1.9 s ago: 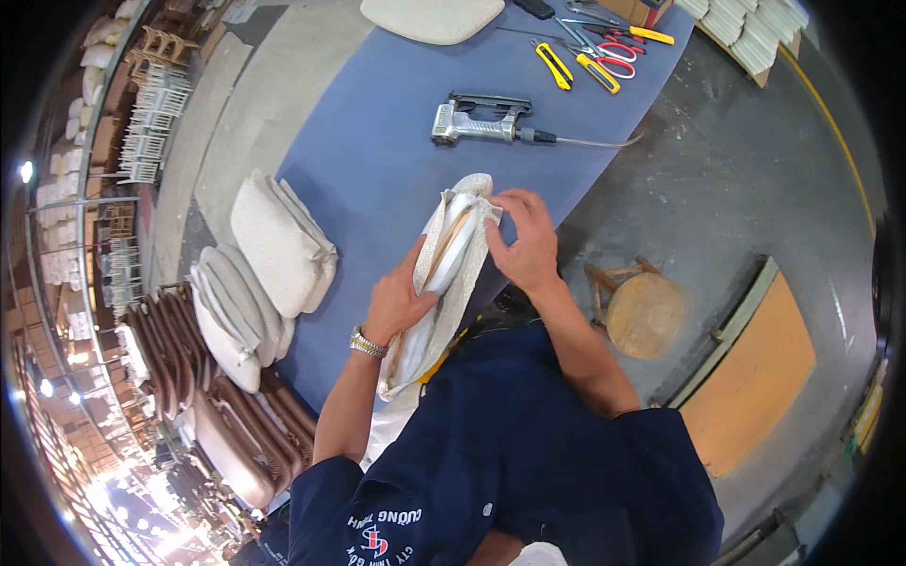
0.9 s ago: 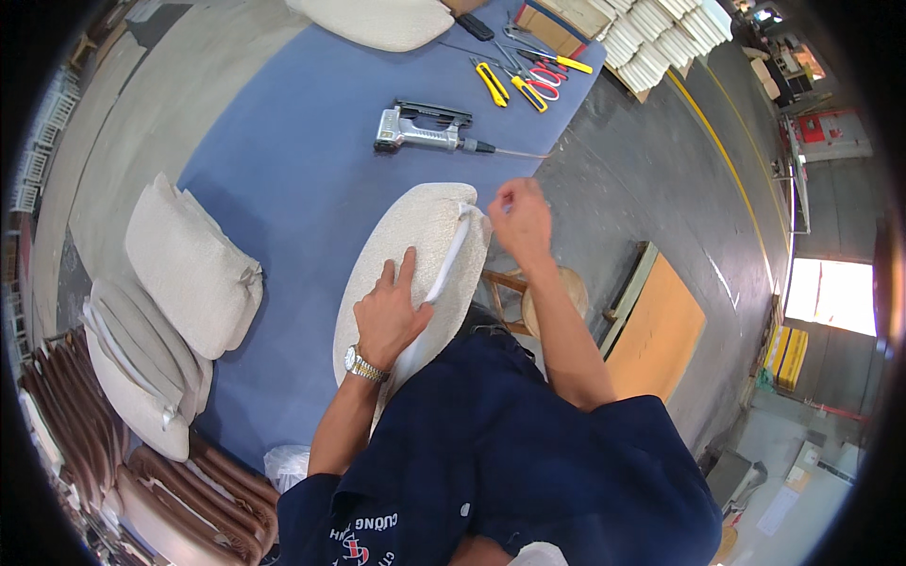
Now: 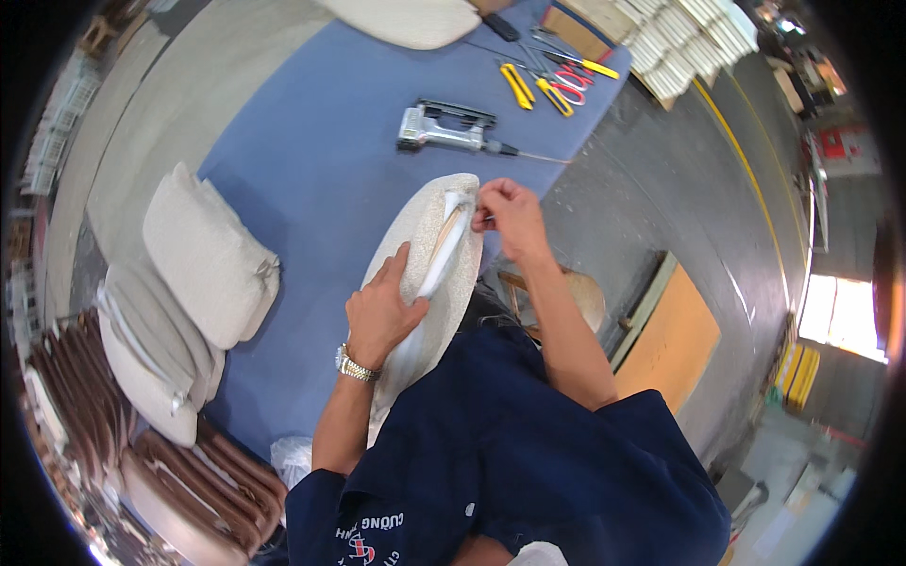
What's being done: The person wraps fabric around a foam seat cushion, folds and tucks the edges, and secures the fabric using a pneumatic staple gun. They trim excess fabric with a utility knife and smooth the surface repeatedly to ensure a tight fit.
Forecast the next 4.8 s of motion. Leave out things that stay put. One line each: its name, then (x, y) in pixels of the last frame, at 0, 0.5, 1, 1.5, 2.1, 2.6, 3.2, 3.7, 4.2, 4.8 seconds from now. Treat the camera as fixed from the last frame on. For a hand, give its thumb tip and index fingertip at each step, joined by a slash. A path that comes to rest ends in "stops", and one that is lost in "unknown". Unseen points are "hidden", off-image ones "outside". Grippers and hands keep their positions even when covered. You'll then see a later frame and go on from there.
beige fabric-covered seat cushion with open edge: (425, 280) (427, 270) (431, 269) (425, 266) (420, 258) (423, 253) (428, 248) stops
silver pneumatic staple gun: (447, 130) (447, 130) (447, 130) (447, 130) (447, 130) (447, 130) (445, 132) (513, 223) (499, 234) (497, 234)
left hand: (418, 303)/(404, 245) (451, 289)/(402, 230) (458, 253)/(452, 197) (457, 258)/(458, 211) (458, 254)/(446, 202) (455, 259)/(453, 216) (447, 253)/(440, 212) stops
right hand: (477, 195)/(476, 198) (447, 221)/(452, 198) (470, 224)/(469, 209) (473, 229)/(471, 217) (463, 214)/(457, 217) (458, 227)/(455, 217) (444, 158)/(437, 130) (508, 249)/(498, 218) (496, 259)/(487, 227) (497, 260)/(489, 228)

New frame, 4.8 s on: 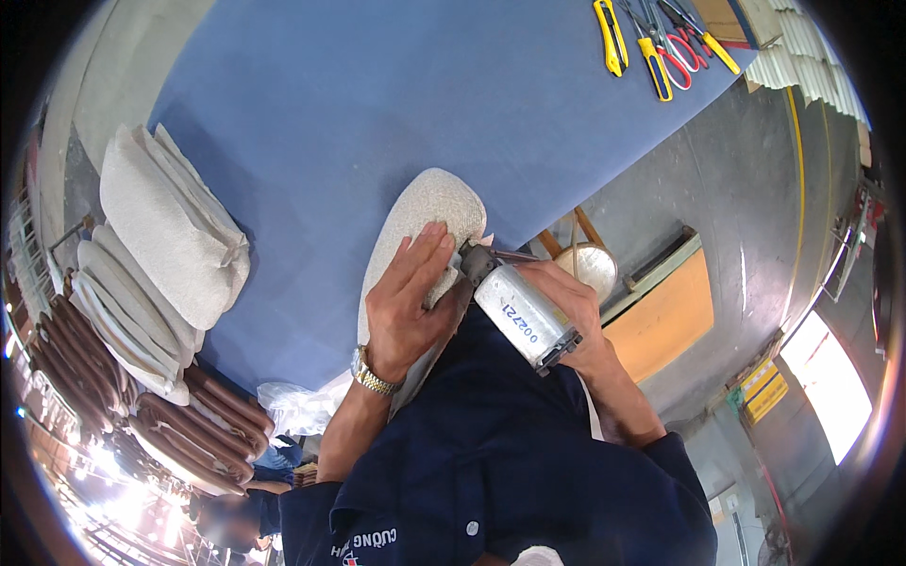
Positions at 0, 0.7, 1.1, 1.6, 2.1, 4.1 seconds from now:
beige fabric-covered seat cushion with open edge: (422, 276) (416, 270) (420, 298) (432, 296) (428, 287) (427, 323)
silver pneumatic staple gun: (520, 304) (522, 292) (514, 272) (561, 134) (561, 144) (561, 144)
yellow utility knife: (610, 35) (610, 35) (610, 35) (610, 35) (609, 24) (434, 287)
left hand: (446, 283)/(452, 235) (451, 279)/(448, 226) (446, 269)/(431, 216) (454, 270)/(455, 248) (462, 309)/(436, 255) (437, 294)/(413, 290)
right hand: (511, 322)/(514, 274) (514, 327)/(510, 256) (521, 302)/(512, 253) (532, 151)/(542, 117) (593, 43)/(613, 29) (462, 262)/(464, 271)

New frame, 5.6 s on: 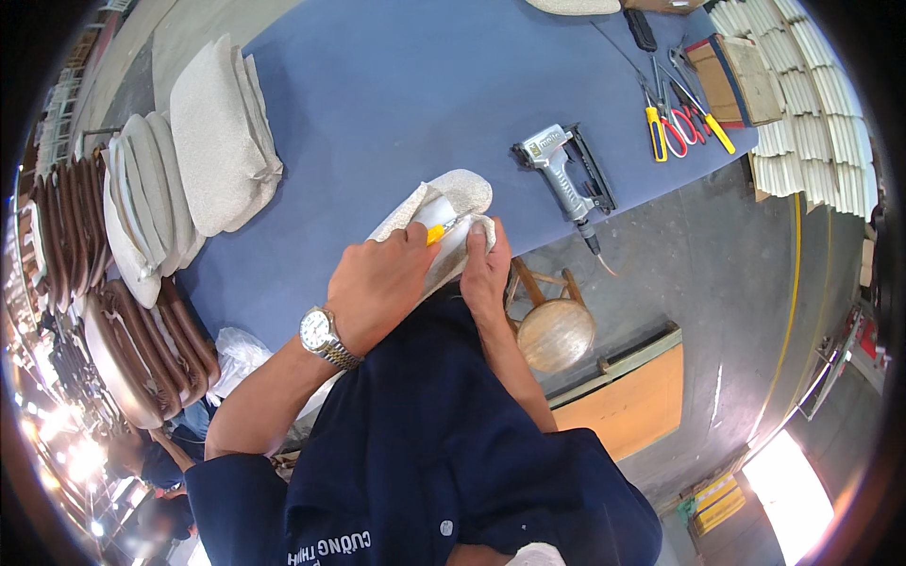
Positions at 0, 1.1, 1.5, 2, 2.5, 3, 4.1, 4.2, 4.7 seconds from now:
beige fabric-covered seat cushion with open edge: (425, 255) (415, 274) (397, 274) (380, 284) (418, 300) (367, 304) (370, 229) (365, 232) (395, 263)
yellow utility knife: (435, 235) (405, 246) (413, 245) (373, 285) (398, 282) (366, 255) (316, 233) (306, 239) (354, 263)
yellow plastic bucket: hidden hidden hidden hidden hidden (363, 304) (491, 270) (533, 248) (585, 230)
left hand: (437, 250)/(408, 251) (400, 254)/(404, 248) (408, 255)/(409, 239) (395, 300)/(372, 252) (408, 308)/(387, 248) (392, 273)/(375, 220) (337, 258)/(316, 196) (328, 264)/(306, 200) (369, 288)/(350, 230)
right hand: (475, 224)/(467, 236) (481, 229)/(486, 220) (488, 220)/(493, 218) (569, 235)/(572, 236) (476, 326)/(474, 319) (424, 332)/(428, 323) (499, 265)/(502, 256) (513, 247)/(516, 244) (496, 289)/(484, 288)

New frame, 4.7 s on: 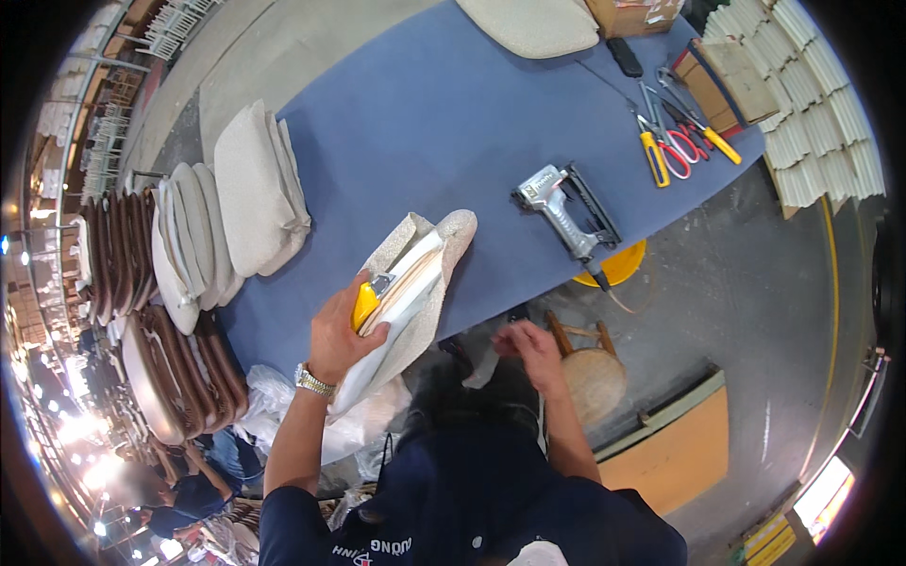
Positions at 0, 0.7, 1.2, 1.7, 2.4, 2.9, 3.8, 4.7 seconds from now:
beige fabric-covered seat cushion with open edge: (405, 304) (401, 306) (375, 285) (372, 285) (344, 400) (401, 358) (370, 332) (361, 277)
yellow utility knife: (367, 303) (382, 263) (355, 233) (337, 233) (263, 368) (352, 304) (283, 312) (257, 243)
left hand: (381, 328)/(363, 272) (399, 286)/(379, 239) (367, 249)/(359, 214) (346, 247)/(338, 212) (243, 380)/(257, 354) (369, 390)/(361, 393) (299, 338)/(279, 340) (264, 268)/(267, 265)
right hand: (510, 334)/(500, 334) (454, 226)/(471, 214) (441, 196)/(465, 181) (437, 193)/(468, 178) (300, 400)/(297, 389) (376, 319)/(376, 310) (306, 333)/(307, 302) (277, 267)/(279, 238)

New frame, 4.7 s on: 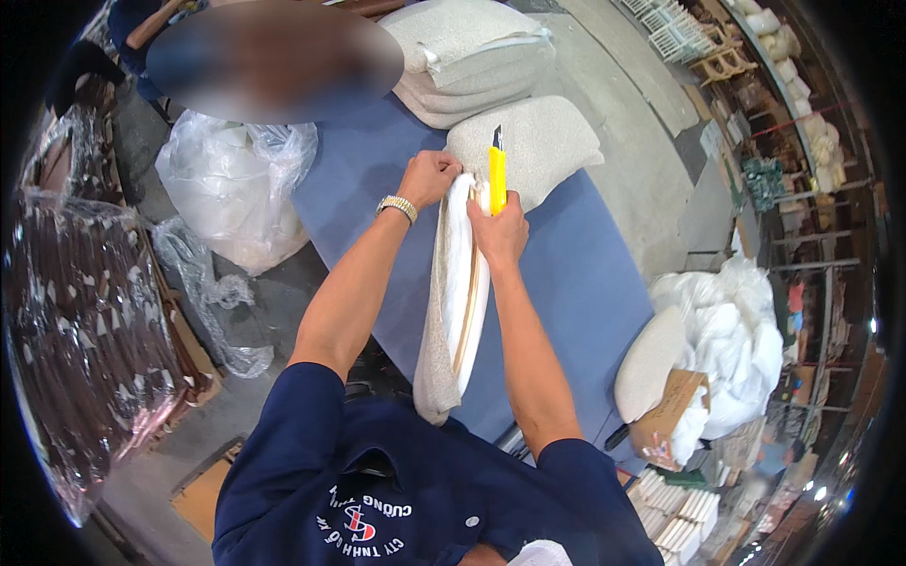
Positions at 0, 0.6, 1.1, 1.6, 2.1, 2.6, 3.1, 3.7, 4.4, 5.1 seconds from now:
beige fabric-covered seat cushion with open edge: (457, 290) (461, 294) (465, 291) (469, 290) (472, 295) (466, 289) (448, 274) (444, 267) stops
yellow utility knife: (497, 177) (453, 160) (450, 152) (462, 144) (465, 143) (496, 143) (525, 208) (480, 234) (471, 218) (470, 217)
left hand: (457, 167)/(455, 167) (476, 209)/(449, 184) (462, 188)/(455, 169) (465, 185)/(460, 171) (462, 184)/(466, 166) (465, 195)/(473, 175) (440, 220)/(450, 205) (434, 224)/(449, 201) stops
right hand: (471, 201)/(496, 201) (472, 185)/(471, 167) (472, 177)/(469, 158) (472, 171)/(472, 155) (473, 173)/(475, 157) (487, 167)/(492, 161) (535, 213)/(528, 205) (466, 248)/(488, 236) (469, 243)/(478, 203) (474, 249)/(473, 208)

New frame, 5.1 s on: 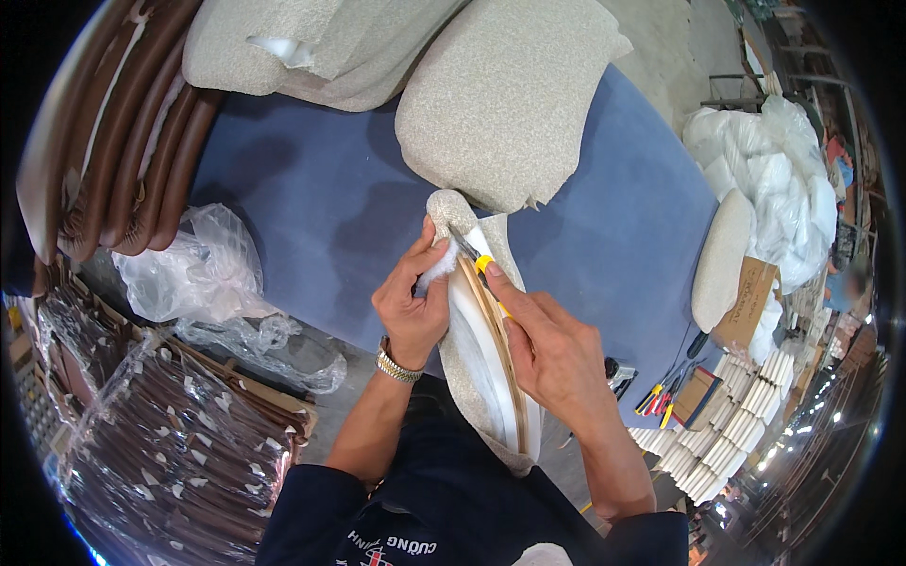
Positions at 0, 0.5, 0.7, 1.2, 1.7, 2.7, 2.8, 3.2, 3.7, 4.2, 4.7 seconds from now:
beige fabric-covered seat cushion with open edge: (481, 337) (480, 338) (484, 339) (487, 343) (491, 347) (493, 334) (493, 337) (511, 339) (507, 331) (493, 342) (486, 344)
yellow utility knife: (493, 280) (494, 291) (495, 289) (529, 291) (483, 190) (484, 176) (485, 176) (515, 178) (532, 192) (520, 200) (501, 205)
left hand: (436, 268)/(442, 244) (437, 266)/(440, 245) (440, 263)/(441, 241) (434, 257)/(439, 227) (432, 232)/(426, 222) (436, 225)/(426, 203) (438, 224)/(430, 201) (480, 263)/(454, 233) (526, 291)/(524, 267) (476, 285)/(438, 233) (462, 301)/(458, 259)
right hand: (514, 324)/(492, 272) (511, 330)/(492, 275) (510, 328)/(496, 274) (514, 312)/(541, 253) (461, 235)/(492, 157) (466, 209)/(489, 153) (465, 209)/(490, 156) (492, 212)/(516, 164) (509, 221)/(530, 175) (490, 233)/(519, 187) (475, 235)/(501, 192)

